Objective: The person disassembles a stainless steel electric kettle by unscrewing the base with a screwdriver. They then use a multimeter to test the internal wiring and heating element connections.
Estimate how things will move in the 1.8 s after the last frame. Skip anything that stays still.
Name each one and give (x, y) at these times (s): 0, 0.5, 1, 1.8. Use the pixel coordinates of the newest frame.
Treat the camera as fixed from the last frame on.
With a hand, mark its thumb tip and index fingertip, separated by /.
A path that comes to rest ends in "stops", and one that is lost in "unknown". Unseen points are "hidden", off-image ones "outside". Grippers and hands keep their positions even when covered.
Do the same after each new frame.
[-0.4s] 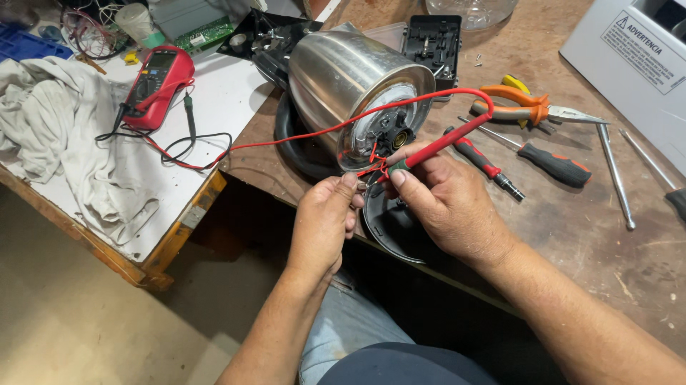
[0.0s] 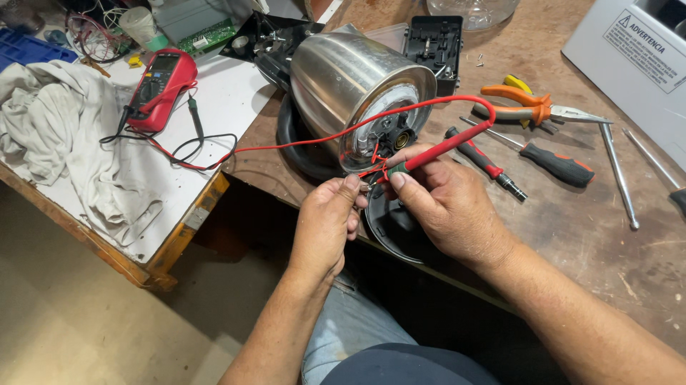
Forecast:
red multimeter test probe: (435, 151) (430, 161) (436, 155) (451, 133)
left hand: (354, 176)/(363, 188) (376, 192)/(377, 187) (376, 194)/(372, 185) (374, 201)/(368, 202)
right hand: (396, 176)/(386, 167) (396, 185)/(390, 168) (407, 178)/(404, 162) (446, 149)/(447, 135)

